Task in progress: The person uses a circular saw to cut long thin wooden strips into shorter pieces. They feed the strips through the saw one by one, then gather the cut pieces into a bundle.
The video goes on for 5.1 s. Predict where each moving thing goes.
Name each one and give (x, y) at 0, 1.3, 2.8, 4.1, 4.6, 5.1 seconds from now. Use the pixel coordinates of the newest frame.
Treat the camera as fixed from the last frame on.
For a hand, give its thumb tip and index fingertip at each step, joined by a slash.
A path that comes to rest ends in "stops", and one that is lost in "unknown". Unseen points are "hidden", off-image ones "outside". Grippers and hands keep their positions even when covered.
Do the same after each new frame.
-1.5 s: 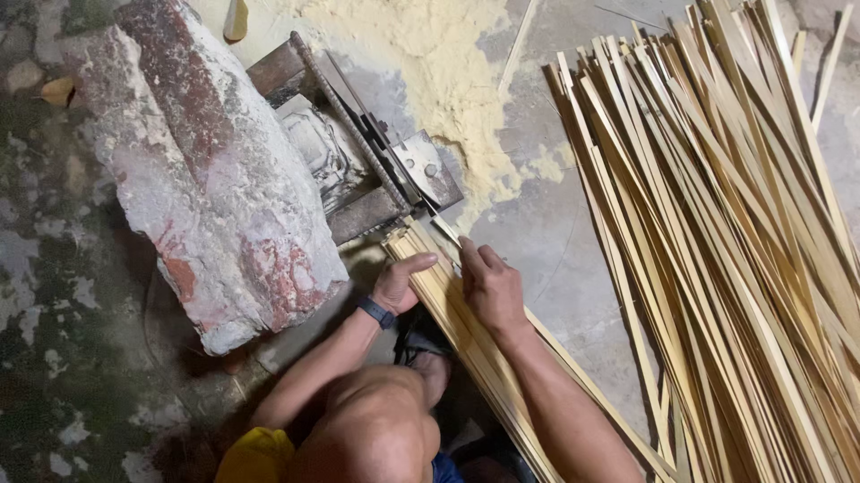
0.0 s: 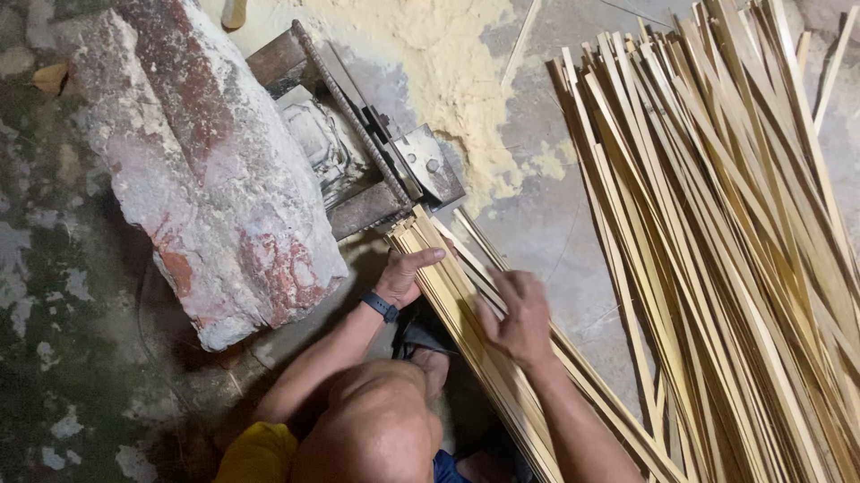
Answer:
right hand: (479, 296)/(489, 269) (487, 282)/(482, 251) (452, 246)/(452, 222) (472, 281)/(472, 267) (442, 243)/(448, 216) (479, 281)/(479, 270)

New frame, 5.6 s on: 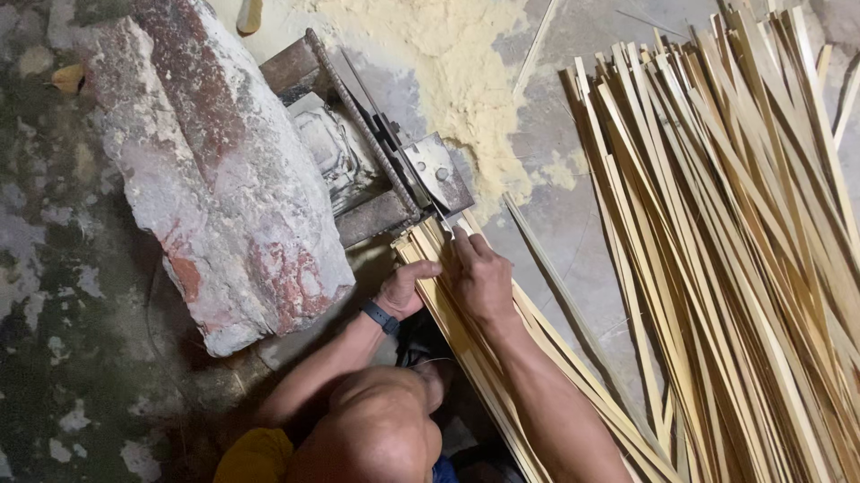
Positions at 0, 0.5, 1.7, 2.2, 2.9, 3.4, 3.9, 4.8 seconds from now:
bundle of thin wooden strips: (477, 354) (482, 360) (478, 351) (484, 358) (476, 356) (488, 360) (492, 363) (486, 371)
tan wooden strip: hidden hidden hidden hidden (521, 346) (684, 115) outside (546, 278)
left hand: (433, 266)/(439, 265) (447, 259)/(451, 253) (439, 256)/(448, 252) (444, 259)/(454, 256) (441, 261)/(445, 257) (438, 262)/(465, 249) (435, 264)/(454, 231) (422, 278)/(449, 236)
right hand: (453, 253)/(455, 227) (478, 304)/(486, 285) (491, 274)/(482, 253) (477, 293)/(478, 277) (464, 268)/(461, 240) (695, 164)/(660, 177) (666, 117)/(640, 147) (545, 283)/(537, 268)

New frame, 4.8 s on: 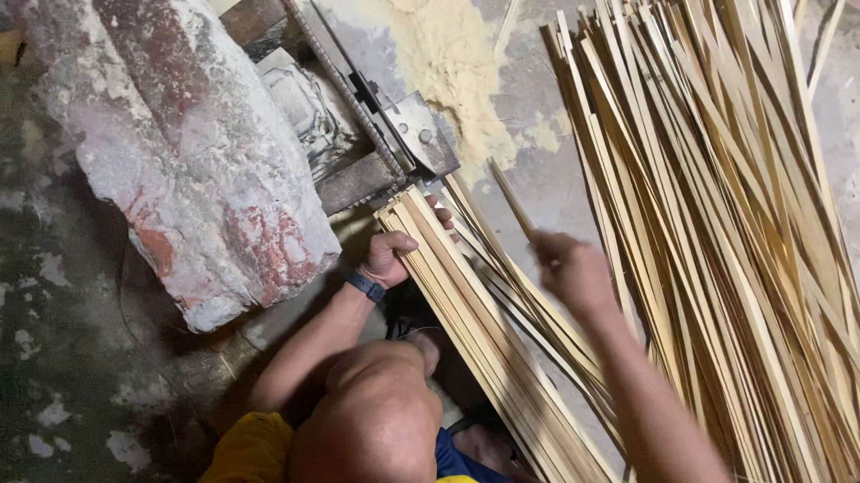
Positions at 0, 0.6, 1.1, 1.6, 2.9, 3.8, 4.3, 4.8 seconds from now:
bundle of thin wooden strips: (478, 333) (482, 331) (479, 328) (467, 321) (474, 318) (468, 320) stops
tan wooden strip: (535, 239) (489, 265) hidden hidden hidden hidden hidden hidden
left hand: (409, 244)/(436, 200) (430, 223)/(443, 219) (429, 225)/(442, 218) (422, 225)/(429, 222) (432, 226)/(438, 215) (423, 223)/(431, 218) (424, 220)/(430, 217) (423, 232)/(430, 219)
right hand: (534, 244)/(526, 229) (487, 271)/(484, 263) (494, 262)/(490, 248) (451, 233)/(447, 201) (483, 245)/(484, 228) (470, 250)/(460, 214) (480, 247)/(478, 226) (454, 244)/(448, 196)

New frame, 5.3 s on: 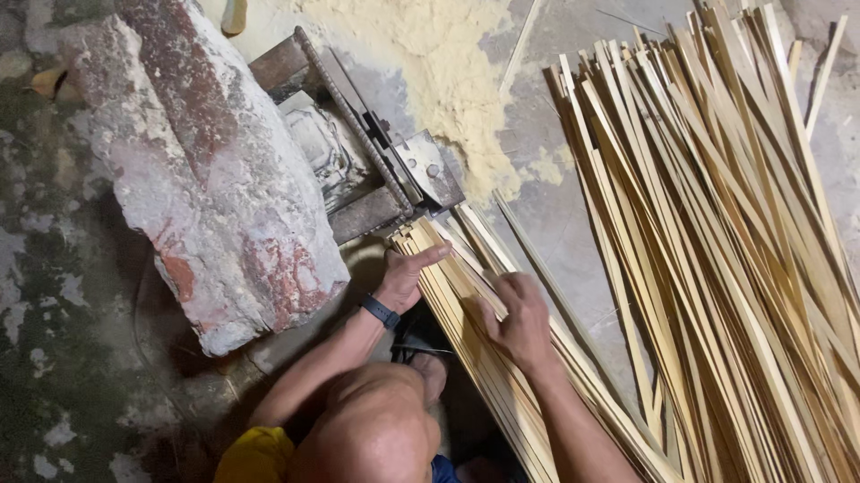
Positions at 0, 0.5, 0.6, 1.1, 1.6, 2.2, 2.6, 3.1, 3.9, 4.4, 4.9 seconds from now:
right hand: (485, 294)/(491, 272) (481, 290)/(481, 281) (478, 290)/(478, 277) (473, 264)/(469, 248) (481, 267)/(473, 247) (464, 269)/(459, 237) (464, 263)/(459, 236) (479, 292)/(474, 281) (494, 281)/(491, 260) (458, 266)/(453, 230) (476, 297)/(472, 282)

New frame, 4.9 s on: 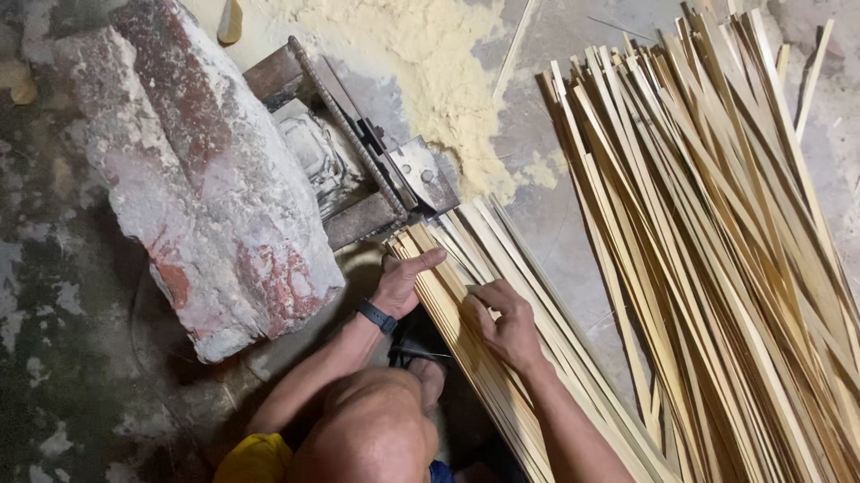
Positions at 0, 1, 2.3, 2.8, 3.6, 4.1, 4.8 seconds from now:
right hand: (474, 300)/(469, 285) (450, 258)/(447, 233) (486, 278)/(485, 264) (455, 274)/(452, 240) (472, 288)/(471, 276) (439, 247)/(439, 225) (474, 295)/(494, 269)

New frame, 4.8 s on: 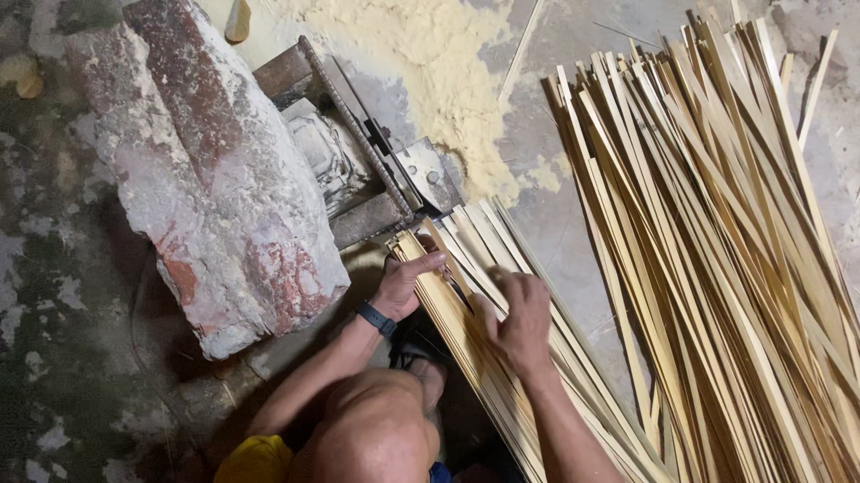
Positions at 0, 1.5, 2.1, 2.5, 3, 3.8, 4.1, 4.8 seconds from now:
right hand: (479, 297)/(498, 272) (512, 307)/(515, 292) (527, 323)/(544, 311) (482, 311)/(480, 295) (459, 281)/(456, 237) (466, 283)/(463, 247) (455, 271)/(456, 242) (454, 274)/(453, 247)

